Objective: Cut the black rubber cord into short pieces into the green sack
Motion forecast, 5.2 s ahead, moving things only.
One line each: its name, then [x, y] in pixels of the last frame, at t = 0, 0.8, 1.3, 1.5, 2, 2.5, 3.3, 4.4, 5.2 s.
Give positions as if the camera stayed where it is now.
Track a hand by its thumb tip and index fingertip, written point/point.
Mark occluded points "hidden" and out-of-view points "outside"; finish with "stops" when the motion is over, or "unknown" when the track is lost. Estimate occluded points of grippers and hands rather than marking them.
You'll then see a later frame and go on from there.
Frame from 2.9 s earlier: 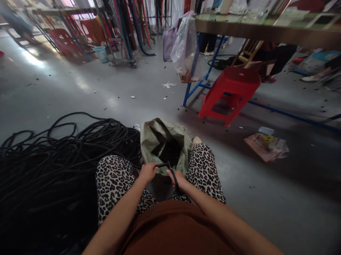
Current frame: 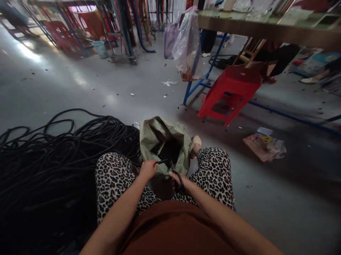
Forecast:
right hand: [169, 172]/[171, 180] [164, 171]/[166, 180] stops

